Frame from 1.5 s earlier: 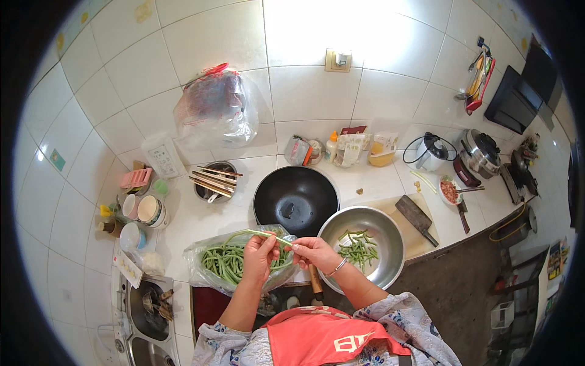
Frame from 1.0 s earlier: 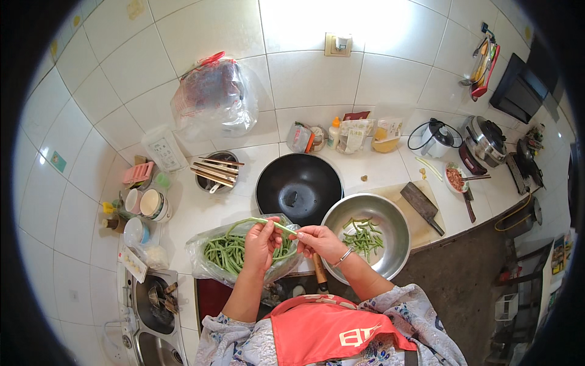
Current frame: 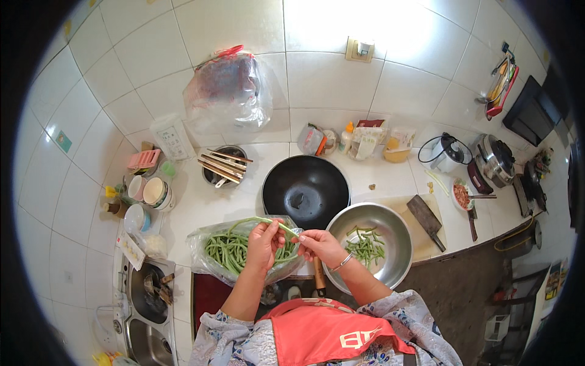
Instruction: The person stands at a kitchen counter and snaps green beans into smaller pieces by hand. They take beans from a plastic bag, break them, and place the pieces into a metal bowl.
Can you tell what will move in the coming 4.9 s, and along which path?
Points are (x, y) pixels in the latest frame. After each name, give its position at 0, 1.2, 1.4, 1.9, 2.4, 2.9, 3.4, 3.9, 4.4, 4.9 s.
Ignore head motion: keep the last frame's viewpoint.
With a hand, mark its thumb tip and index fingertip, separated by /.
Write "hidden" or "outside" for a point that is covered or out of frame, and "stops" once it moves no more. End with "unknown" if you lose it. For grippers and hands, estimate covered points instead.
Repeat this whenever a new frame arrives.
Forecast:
long green bean: (268, 221) (263, 223) (264, 222) (265, 224) (261, 230) (269, 229) (265, 228) (273, 227) (271, 230) (269, 234)
left hand: (275, 222)/(280, 221) (270, 223)/(272, 225) (273, 224)/(275, 222) (273, 225)/(277, 222) (271, 228)/(273, 224) (282, 231)/(287, 230) (266, 227)/(270, 225) (275, 226)/(279, 225) (271, 228)/(275, 226) (279, 236)/(279, 232)
right hand: (301, 237)/(294, 242) (300, 234)/(289, 244) (297, 239)/(288, 246) (299, 242)/(293, 249) (312, 226)/(311, 232) (303, 236)/(297, 240) (305, 242)/(306, 247) (311, 233)/(307, 240) (304, 247)/(300, 251) (308, 236)/(311, 242)

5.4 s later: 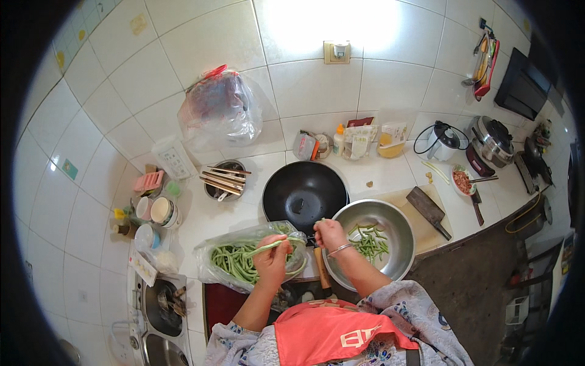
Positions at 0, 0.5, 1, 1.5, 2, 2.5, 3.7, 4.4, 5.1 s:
long green bean: (268, 247) (273, 233) (271, 238) (276, 236) (284, 238) (278, 242) (281, 240) (277, 234) (278, 233)
left hand: (286, 243)/(284, 238) (277, 231)/(280, 231) (278, 238)/(279, 235) (276, 232)/(280, 233) (284, 234)/(288, 234) (288, 243)/(288, 239) (283, 242)/(286, 240) (273, 229)/(274, 232) (284, 237)/(282, 232)
right hand: (317, 224)/(315, 230) (303, 244)/(301, 250) (307, 239)/(311, 245) (311, 239)/(306, 243) (311, 250)/(307, 257) (318, 237)/(324, 236) (310, 236)/(314, 239) (295, 241)/(293, 248) (302, 234)/(303, 240)

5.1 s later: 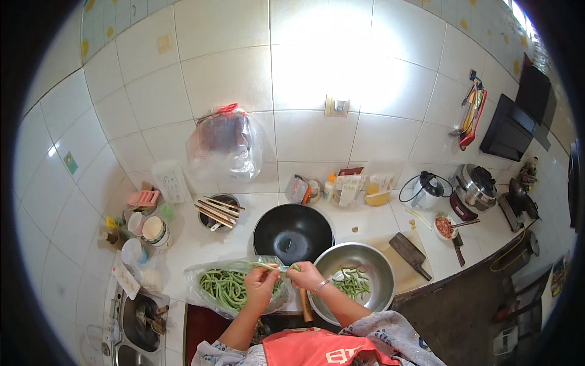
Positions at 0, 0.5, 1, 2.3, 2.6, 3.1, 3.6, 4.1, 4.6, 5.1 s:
long green bean: (268, 266) (267, 264) (243, 256) (255, 258) (260, 257) (264, 254) (258, 256) (258, 258) (273, 263) (276, 265)
left hand: (274, 269)/(272, 265) (266, 260)/(265, 254) (257, 260)/(258, 256) (260, 259)/(263, 257) (269, 259)/(272, 256) (278, 261)/(279, 255) (268, 260)/(271, 259) (267, 262)/(271, 261) (281, 273)/(282, 270) (284, 273)/(284, 268)
right hand: (289, 269)/(290, 275) (283, 267)/(278, 271) (289, 274)/(288, 278) (325, 264)/(320, 265) (340, 261)/(341, 260) (304, 267)/(295, 271) (302, 270)/(303, 271) (294, 260)/(291, 265) (300, 276)/(302, 282) (297, 276)/(294, 283)

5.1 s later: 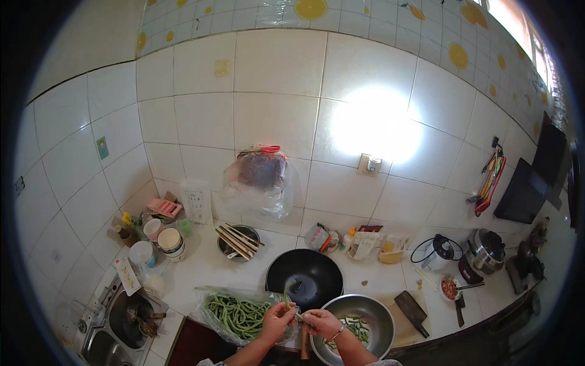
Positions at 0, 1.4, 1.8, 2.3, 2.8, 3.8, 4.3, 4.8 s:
left hand: (294, 310)/(295, 306) (282, 305)/(281, 306) (287, 301)/(285, 303) (274, 300)/(276, 297) (283, 313)/(284, 309) (281, 306)/(284, 305) (278, 309)/(280, 306) (285, 312)/(283, 308)
right hand: (305, 315)/(301, 321) (305, 308)/(299, 311) (300, 313)/(296, 316) (295, 314)/(293, 319) stops

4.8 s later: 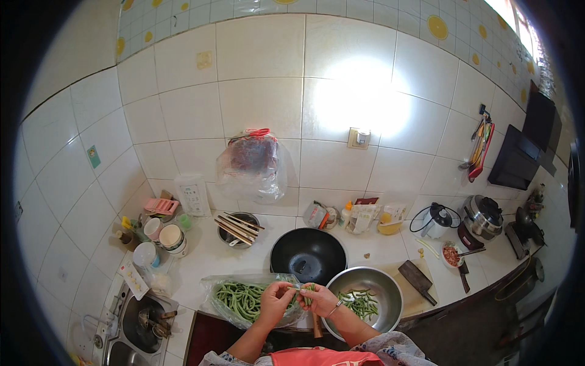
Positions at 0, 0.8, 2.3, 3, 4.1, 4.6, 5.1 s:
long green bean: (295, 288) (307, 293) hidden hidden hidden hidden hidden
left hand: (293, 290)/(291, 287) (300, 296)/(300, 293) (277, 310)/(276, 306) (280, 306)/(277, 303) (270, 310)/(269, 305) (269, 310)/(268, 303) outside
right hand: (303, 290)/(302, 289) (314, 294)/(314, 291) (305, 311)/(301, 308) (302, 303)/(298, 287) (287, 324)/(282, 309) (282, 315)/(281, 300) outside

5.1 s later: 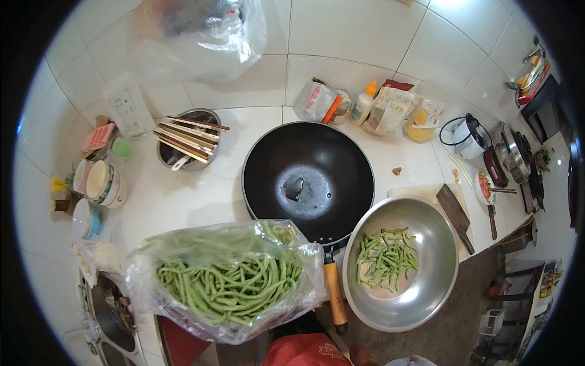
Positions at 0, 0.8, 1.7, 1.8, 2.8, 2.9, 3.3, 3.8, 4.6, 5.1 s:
green bean: hidden hidden hidden hidden (303, 327) (296, 334) (289, 310) (294, 319) (285, 311) (223, 297)
left hand: (255, 356)/(251, 351) (260, 338)/(257, 335) (277, 336)/(277, 330) (292, 346)/(293, 337) (275, 331)/(280, 326) (272, 332)/(276, 327) (274, 317)/(279, 309) (281, 324)/(292, 315) (261, 315)/(273, 304) (246, 300)/(250, 286)
right hand: (352, 344)/(353, 346) (348, 324)/(350, 325) (339, 316)/(339, 311) (339, 319)/(338, 313) (337, 338)/(342, 325) (322, 339)/(318, 327) (312, 302)/(301, 301) (323, 326)/(309, 328) (320, 319)/(311, 324) (302, 307)/(298, 298)

